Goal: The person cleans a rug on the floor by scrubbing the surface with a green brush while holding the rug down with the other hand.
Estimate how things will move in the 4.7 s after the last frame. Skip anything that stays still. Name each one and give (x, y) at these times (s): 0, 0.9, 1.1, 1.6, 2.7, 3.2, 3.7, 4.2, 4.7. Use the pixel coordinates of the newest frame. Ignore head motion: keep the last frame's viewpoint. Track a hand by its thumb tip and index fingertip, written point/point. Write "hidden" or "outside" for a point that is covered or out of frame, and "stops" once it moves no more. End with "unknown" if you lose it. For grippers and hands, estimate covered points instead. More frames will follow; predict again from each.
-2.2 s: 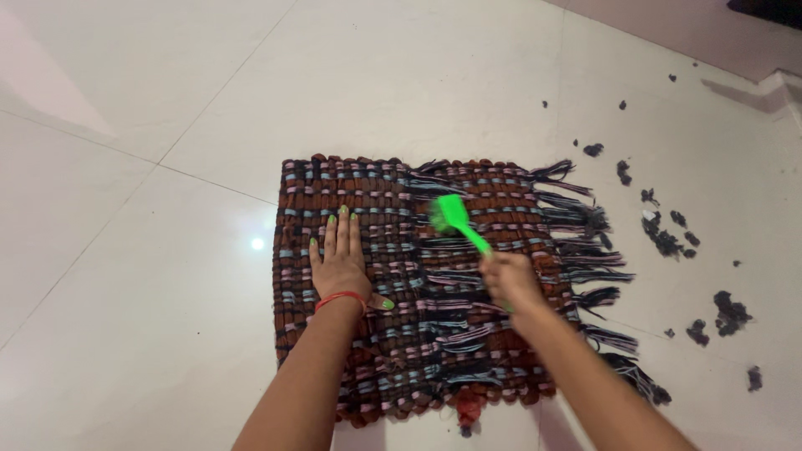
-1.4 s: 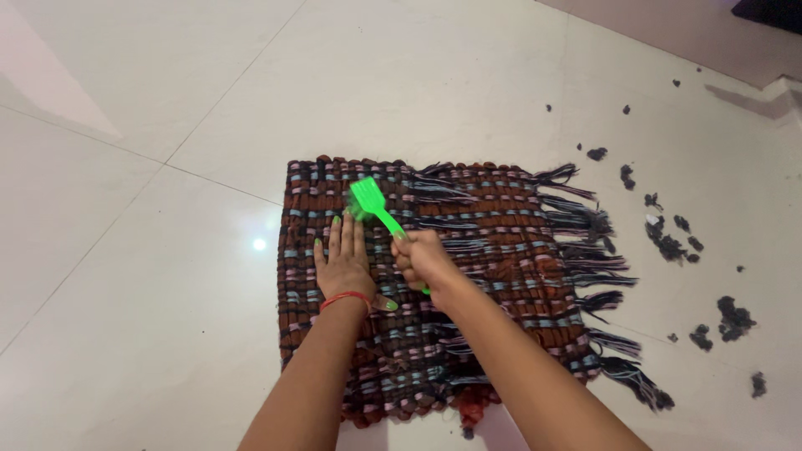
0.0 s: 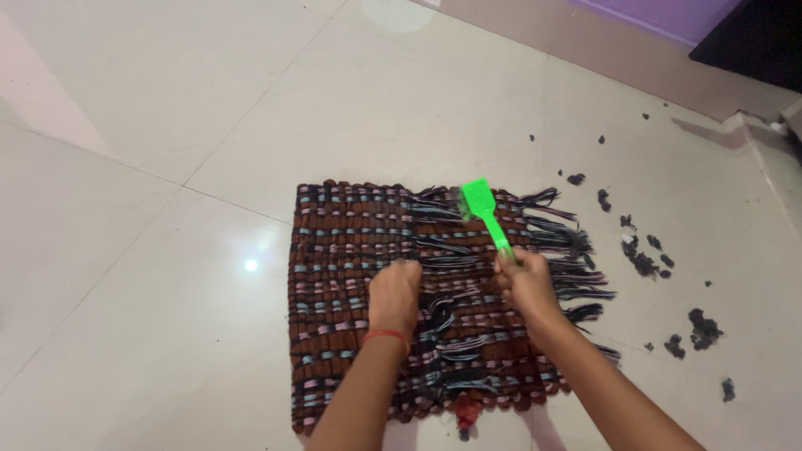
green scrub brush: (490, 222) (451, 270) (452, 277) (405, 254) (449, 223) (418, 237) (461, 225) (411, 240) (475, 211)
brown woven rug with tassels: (420, 301) (343, 308) (341, 307) stops
left hand: (406, 281)/(411, 280) (101, 297)/(92, 287) (126, 289)/(122, 282) (352, 311)/(323, 271) (333, 280)/(315, 244) (346, 277)/(318, 239) (319, 300)/(320, 247) (315, 309)/(320, 244) (315, 313)/(320, 247)
right hand: (502, 252)/(498, 274) (467, 295)/(464, 320) (466, 304)/(464, 328) (418, 288)/(413, 304) (451, 261)/(443, 271) (435, 258)/(430, 278) (464, 257)/(453, 270) (432, 264)/(426, 275) (474, 242)/(465, 254)

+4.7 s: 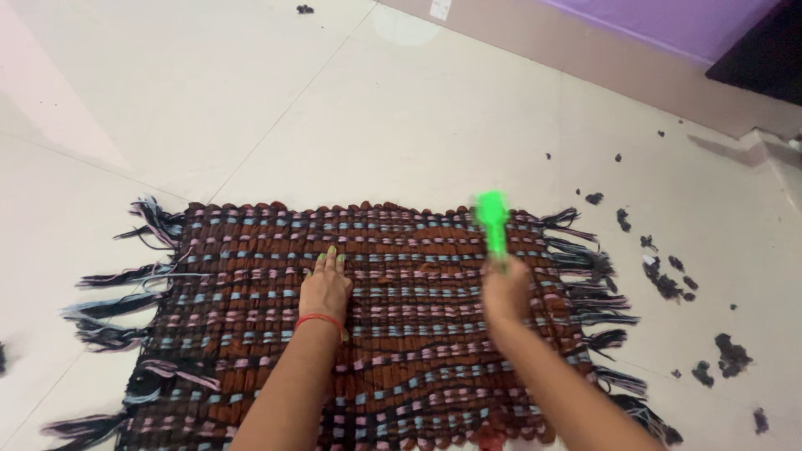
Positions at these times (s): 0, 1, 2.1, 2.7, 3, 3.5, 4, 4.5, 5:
green scrub brush: (495, 232) (538, 258) (547, 287) (461, 305) (539, 314) (409, 303) (512, 308) (381, 274) (497, 298)
left hand: (334, 333)/(339, 265) (331, 332)/(338, 280) (335, 310)/(343, 273) (336, 327)/(343, 268) (341, 309)/(342, 257) (342, 329)/(345, 265) (336, 327)/(344, 278) (334, 314)/(341, 262) (334, 328)/(342, 271)
right hand: (494, 263)/(485, 275) (524, 273)/(525, 283) (546, 304)/(538, 323) (485, 333)/(479, 346) (552, 342)/(550, 363) (431, 326)/(427, 338) (524, 333)/(523, 355) (389, 299)/(387, 322) (510, 327)/(505, 348)

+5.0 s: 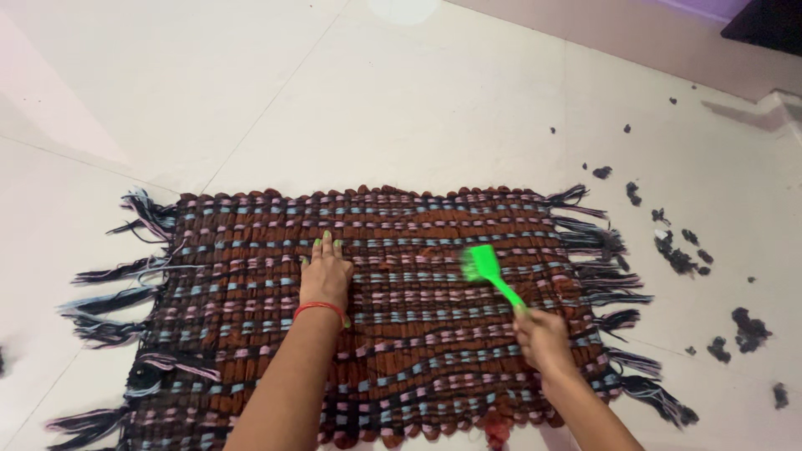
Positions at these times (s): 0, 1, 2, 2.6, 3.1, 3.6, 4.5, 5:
green scrub brush: (500, 282) (507, 271) (468, 272) (446, 282) (424, 288) (504, 302) (454, 319) (413, 294)
left hand: (334, 317)/(341, 258) (339, 288)/(337, 238) (340, 325)/(334, 248) (354, 395)/(342, 279) (359, 384)/(339, 273) (353, 392)/(342, 279) stops
right hand: (514, 311)/(509, 332) (526, 298)/(519, 314) (489, 294)/(491, 316) (464, 306)/(463, 331) (436, 312)/(438, 336) (522, 327)/(520, 352) (483, 349)/(479, 372) (416, 341)/(408, 340)

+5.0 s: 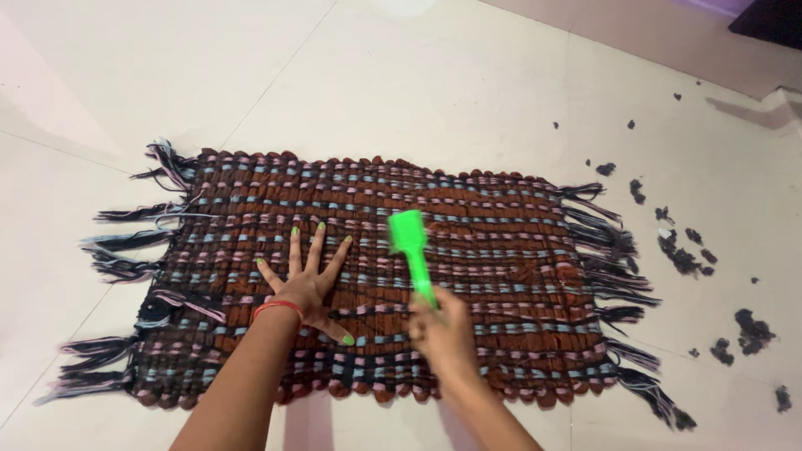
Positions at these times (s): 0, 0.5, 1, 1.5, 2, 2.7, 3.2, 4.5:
green scrub brush: (416, 259) (435, 277) (419, 214) (462, 242) (525, 240) (483, 246) (491, 241) (383, 304)
left hand: (347, 346)/(348, 240) (352, 341)/(333, 238) (302, 254)/(307, 223) (315, 267)/(307, 223) (303, 251)/(308, 224) (308, 258)/(313, 242) (305, 264)/(309, 241) (309, 256)/(315, 250)
right hand: (415, 304)/(408, 303) (452, 305)/(450, 325) (424, 249)/(418, 267) (481, 270)/(477, 283) (522, 266)/(512, 277) (499, 269)/(494, 290) (493, 285)/(482, 291) (404, 338)/(404, 332)

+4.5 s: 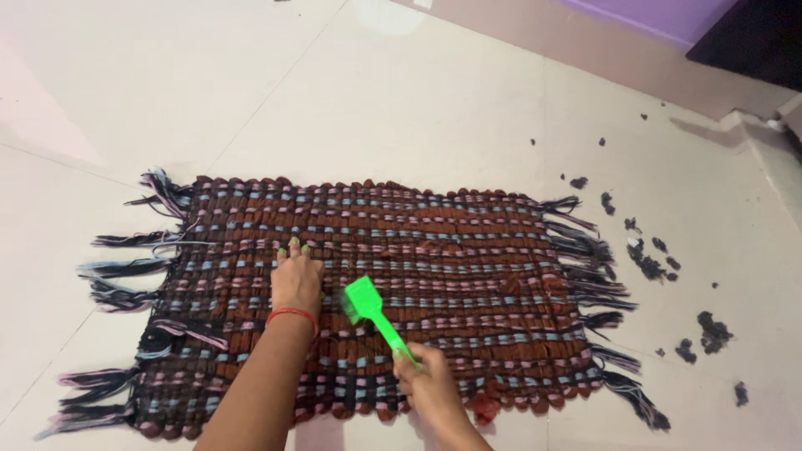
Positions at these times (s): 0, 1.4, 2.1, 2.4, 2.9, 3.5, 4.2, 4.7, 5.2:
green scrub brush: (381, 323) (448, 278) (372, 276) (421, 277) (550, 271) (405, 261) (464, 241) (429, 271) (501, 246)
left hand: (306, 280)/(311, 273) (308, 276)/(313, 267) (304, 283)/(310, 274) (305, 279)/(310, 273) (307, 280)/(312, 271) (305, 279)/(309, 274) (324, 296)/(299, 238) (320, 303)/(265, 246) (321, 302)/(267, 249)
right hand: (402, 356)/(402, 350) (474, 308)/(472, 324) (390, 311)/(384, 320) (450, 305)/(444, 320) (550, 297)/(540, 309) (429, 287)/(423, 301) (472, 276)/(461, 281) (449, 300)/(442, 313) (498, 275)/(489, 280)

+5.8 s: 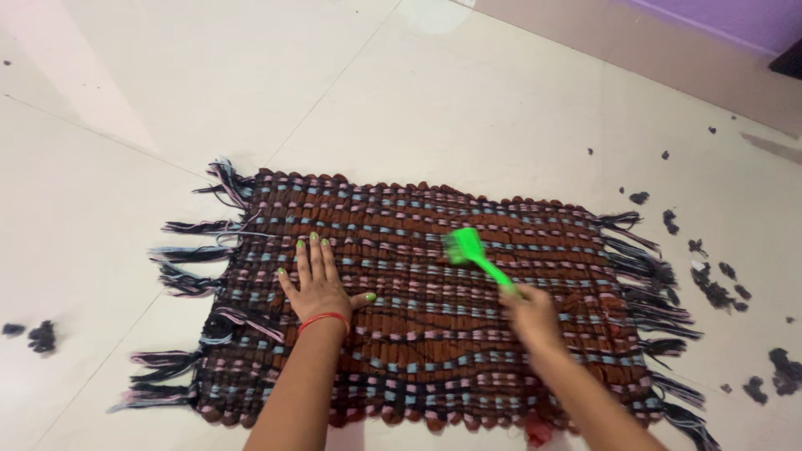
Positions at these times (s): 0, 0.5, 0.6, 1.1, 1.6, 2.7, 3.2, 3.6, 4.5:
green scrub brush: (485, 263) (542, 230) (458, 212) (505, 243) (489, 219) (499, 225) (484, 254) (660, 285) (557, 299)
right hand: (507, 294)/(499, 300) (532, 256)/(527, 260) (464, 245)/(456, 248) (524, 269)/(516, 282) (491, 240)/(494, 245) (498, 251)/(497, 258) (501, 286)/(493, 296) (645, 305)/(633, 320) (584, 337)/(574, 344)

